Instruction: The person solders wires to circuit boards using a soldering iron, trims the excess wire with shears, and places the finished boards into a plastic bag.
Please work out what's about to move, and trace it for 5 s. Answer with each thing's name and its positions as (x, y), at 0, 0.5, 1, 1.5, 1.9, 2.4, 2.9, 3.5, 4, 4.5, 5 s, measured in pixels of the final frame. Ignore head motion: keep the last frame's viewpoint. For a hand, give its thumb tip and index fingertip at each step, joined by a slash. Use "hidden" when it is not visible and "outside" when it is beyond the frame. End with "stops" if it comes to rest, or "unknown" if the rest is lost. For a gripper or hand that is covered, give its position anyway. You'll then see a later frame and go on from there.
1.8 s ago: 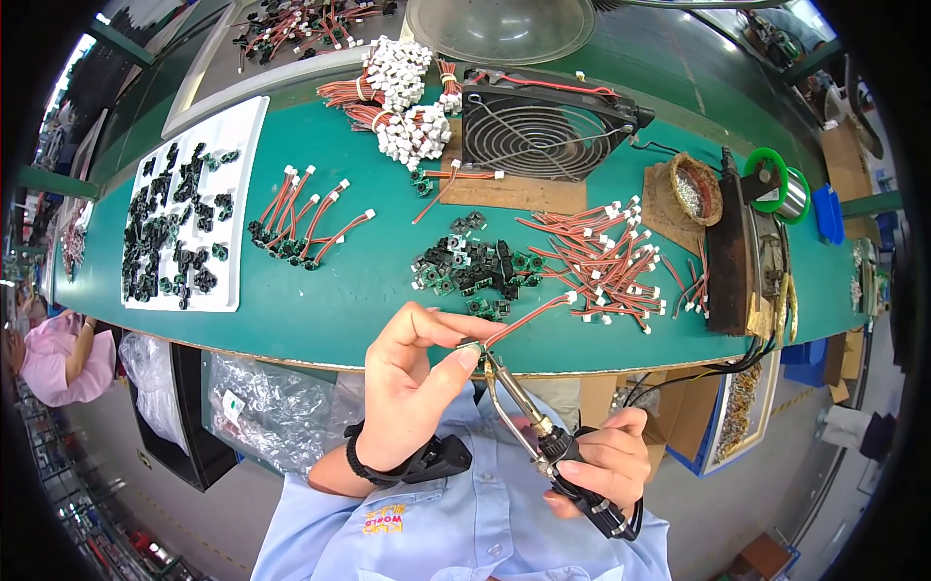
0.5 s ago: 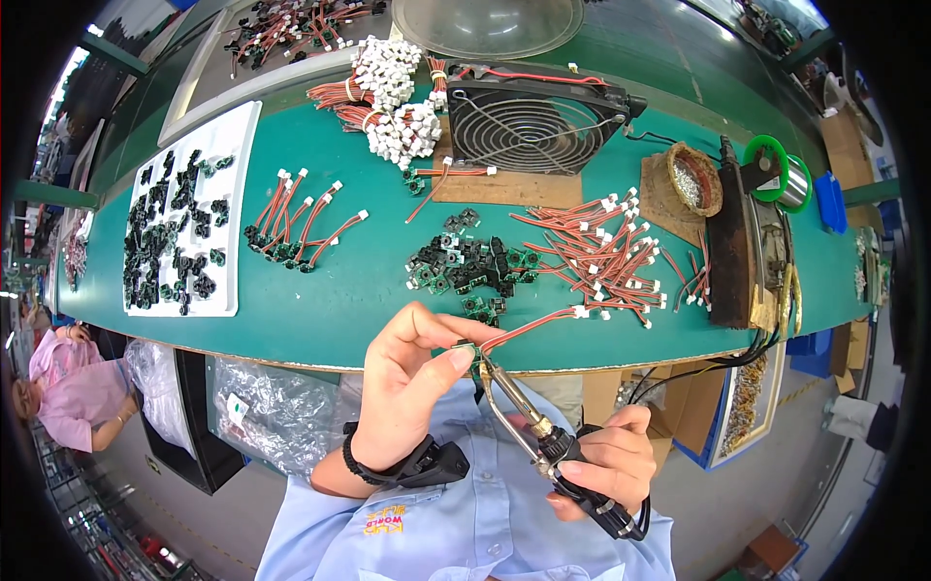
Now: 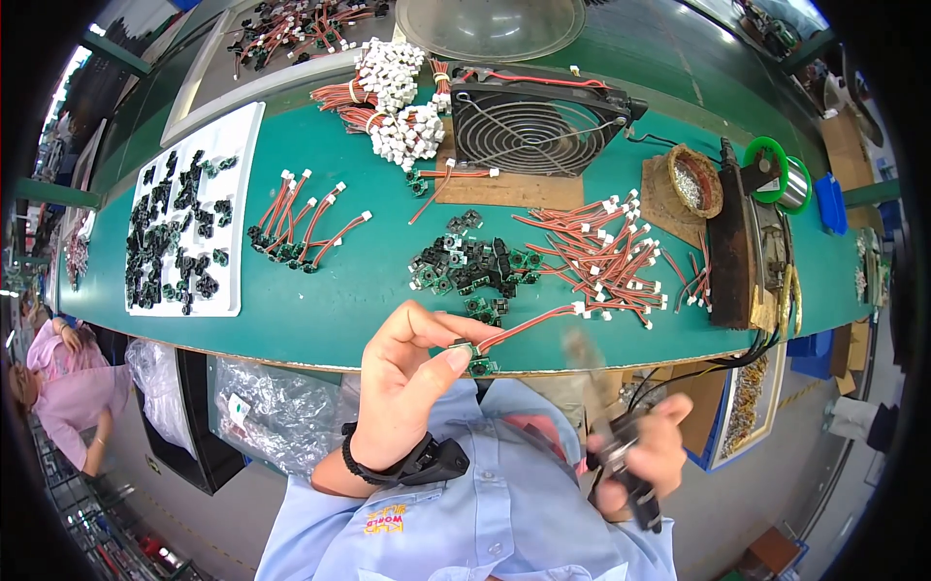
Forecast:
black soldering iron with solder feed tube: (617, 436) (689, 283) (690, 294) (653, 302) (732, 278) (642, 342) (642, 354) (578, 345) (636, 333) (583, 325) (557, 334)
small green circuit board with attached red lead: (474, 357) (468, 377) (439, 351) (467, 376) (488, 394) (513, 414) hidden hidden hidden (486, 381) (485, 385)
red and black wire with white connector: hidden hidden hidden hidden hidden (564, 367) (554, 381) (528, 381) (551, 379) (510, 404) hidden
left hand: (466, 354)/(447, 348) (456, 363)/(443, 357) (423, 349)/(419, 340) (414, 347)/(406, 340) (442, 349)/(447, 329) (509, 401)/(522, 389) (511, 401)/(518, 393) (506, 407)/(517, 394) (502, 401)/(510, 383) (471, 377)/(495, 344) (464, 381)/(494, 359)
right hand: (604, 461)/(636, 432) (669, 286)/(695, 257) (644, 309)/(660, 299) (642, 305)/(644, 296) (668, 328)/(689, 329) (587, 398)/(625, 394) (572, 400)/(608, 405) (538, 407)/(555, 401) (563, 392)/(612, 387) (521, 400)/(565, 394) (499, 413)/(543, 410)

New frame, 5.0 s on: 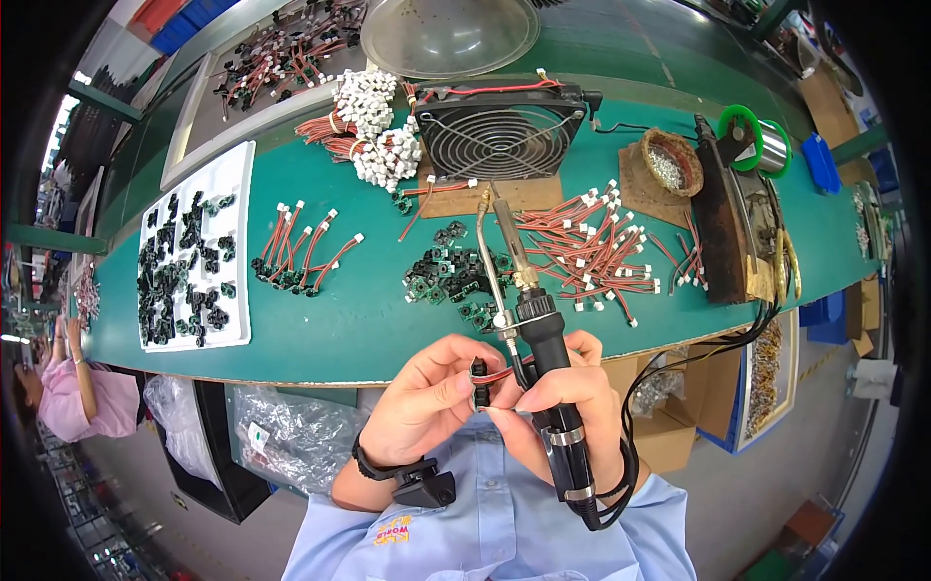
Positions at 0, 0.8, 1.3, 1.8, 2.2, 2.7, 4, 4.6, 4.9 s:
black soldering iron with solder feed tube: (541, 325) (534, 325) (531, 320) (532, 319) (533, 317) (533, 322) (548, 322) (615, 380) (556, 417)
small green circuit board with attached red lead: (480, 382) (480, 383) (477, 381) (476, 381) (473, 381) (468, 384) (473, 394) (439, 330) (445, 319)
red and black wire with white connector: hidden hidden hidden hidden hidden hidden (500, 409) (449, 304) (444, 295)
left hand: (459, 380)/(486, 357) (459, 380)/(483, 357) (459, 377)/(479, 356) (460, 380)/(479, 359) (459, 379)/(473, 356) (452, 382)/(460, 359) (466, 402)/(470, 377) (444, 337)/(433, 335) (444, 324)/(429, 324)

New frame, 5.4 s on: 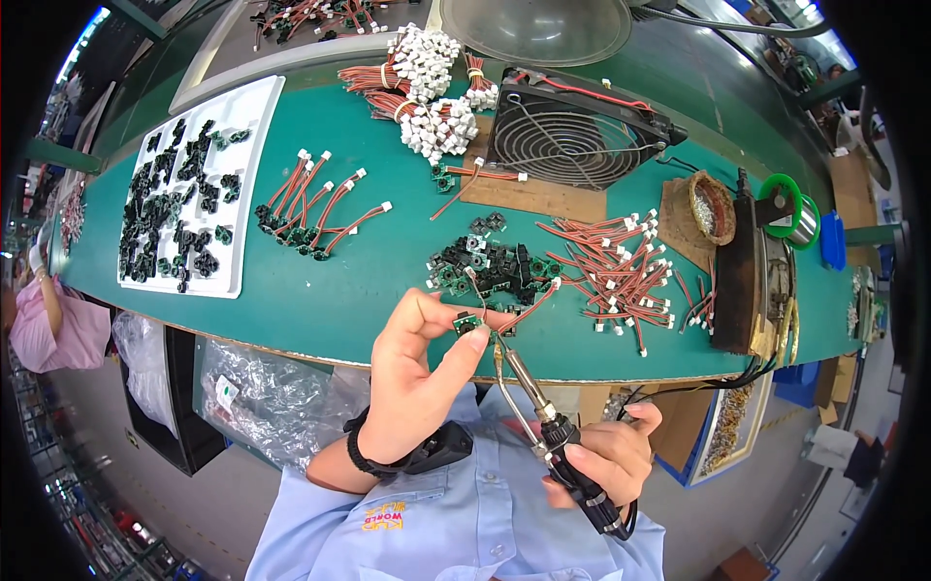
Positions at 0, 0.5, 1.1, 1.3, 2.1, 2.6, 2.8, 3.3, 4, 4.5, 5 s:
black soldering iron with solder feed tube: (559, 434) (561, 435) (560, 442) (559, 443) (559, 451) (562, 457) (608, 456) (703, 329) (695, 310) (681, 317) (660, 308)
small green circuit board with attached red lead: (477, 327) (478, 329) (475, 334) (471, 336) (475, 347) (475, 347) (472, 348) (369, 321) (307, 263) stops
red and black wire with white connector: (479, 296) (477, 294) (478, 298) (475, 300) (476, 303) (482, 308) (484, 310) (406, 270) (331, 226) stops
left hand: (480, 332)/(457, 331) (482, 336)/(456, 333) (479, 341)/(458, 339) (477, 346)/(453, 341) (480, 357)/(452, 349) (480, 355)/(457, 346) (478, 355)/(461, 345) (372, 326)/(373, 305) (284, 305)/(262, 293) (361, 337)/(337, 301) (348, 331)/(318, 292)
right hand: (541, 470)/(560, 451) (542, 475)/(566, 448) (543, 476)/(562, 455) (540, 485)/(564, 459) (541, 491)/(566, 464) (547, 494)/(568, 471) (587, 485)/(617, 463) (682, 336)/(710, 312) (663, 338)/(684, 324) (650, 337)/(659, 330) (634, 332)/(642, 323)

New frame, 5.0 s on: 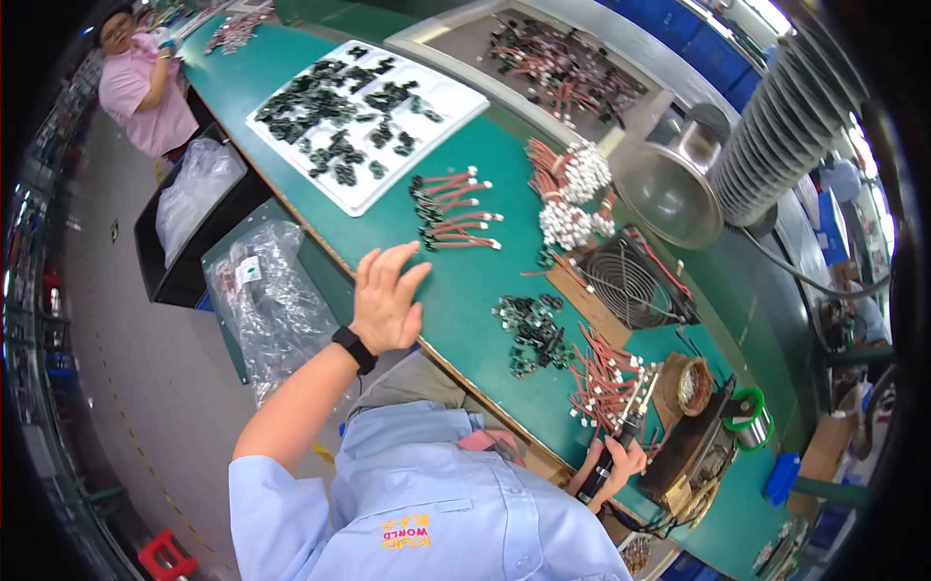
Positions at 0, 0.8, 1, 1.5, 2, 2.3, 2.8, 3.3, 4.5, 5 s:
black soldering iron with solder feed tube: (623, 437) (631, 447) (693, 484) (635, 441) (640, 441) (611, 442) (561, 419) (576, 426) (617, 443) (582, 465)
red and black wire with white connector: hidden hidden hidden hidden (612, 431) (548, 433) (519, 424) hidden hidden hidden
left hand: (419, 305)/(424, 265) (419, 320)/(427, 298) (425, 312)/(432, 293) (434, 347)/(440, 339) (514, 388)/(529, 383) (538, 430)/(561, 419) (502, 416)/(515, 413) (529, 420)/(526, 408) (550, 438)/(548, 426) (539, 445)/(545, 437)
right hand: (594, 445)/(605, 439) (603, 454)/(611, 448) (685, 467)/(693, 468) (603, 449)/(616, 447) (599, 447)/(619, 448) (554, 451)/(590, 458) (515, 442)/(541, 426) (538, 431)/(554, 423) (573, 457)/(583, 451) (542, 458)/(560, 457)

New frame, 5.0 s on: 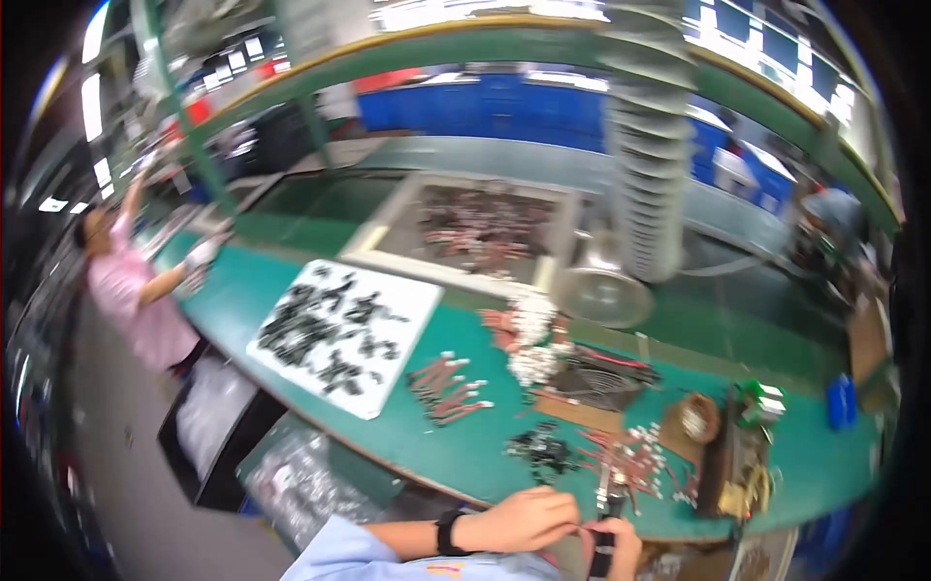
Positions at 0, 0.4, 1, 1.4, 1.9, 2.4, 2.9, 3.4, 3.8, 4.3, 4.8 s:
black soldering iron with solder feed tube: (610, 520) (618, 493) (658, 480) (663, 465) (648, 496) (629, 489) (601, 468) (626, 481) (755, 485) (706, 502) (680, 501)
red and black wire with white connector: hidden (587, 516) hidden hidden hidden hidden (546, 518) hidden hidden hidden hidden
small green circuit board: hidden hidden hidden hidden (518, 478) (535, 487) (519, 512) (403, 438) (171, 443) (262, 513) (333, 545)
left hand: (563, 524)/(565, 517) (564, 523)/(562, 517) (546, 485)/(546, 469) (550, 486)/(549, 469) (544, 491)/(546, 474) (533, 499)/(548, 479) (513, 516)/(523, 502) (390, 450)/(399, 433) (168, 444)/(165, 425) (258, 509)/(261, 510) (326, 541)/(323, 542)
right hand: (575, 532)/(587, 524) (589, 522)/(603, 514) (620, 519)/(636, 512) (622, 517)/(639, 511) (599, 528)/(635, 524) (581, 524)/(617, 516) (556, 519)/(594, 500) (584, 524)/(622, 510) (732, 485)/(747, 486) (692, 488)/(709, 494) (665, 488)/(690, 488)

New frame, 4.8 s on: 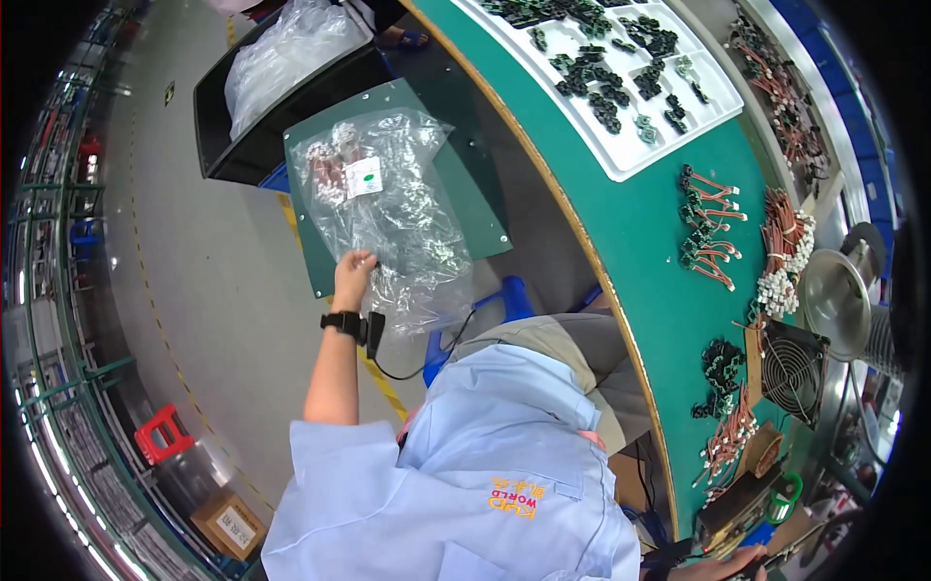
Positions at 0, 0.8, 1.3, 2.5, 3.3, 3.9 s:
black soldering iron with solder feed tube: (758, 564) (753, 567) (745, 564) (640, 421) (583, 347) (552, 327)
small green circuit board: (374, 263) hidden hidden (547, 374) hidden hidden
clear plastic bag of wire bundles: (384, 218) (360, 173) (361, 188) (401, 233) stops
left hand: (369, 256)/(364, 253) (322, 146)/(318, 147) (446, 308)/(439, 299) (547, 377)/(553, 366) (500, 342)/(512, 356) (473, 342)/(482, 323)
right hand: (765, 547)/(767, 561) (763, 541)/(762, 562) (753, 544)/(750, 561) (586, 445)/(608, 446) (556, 379)/(576, 374) (512, 356)/(535, 358)

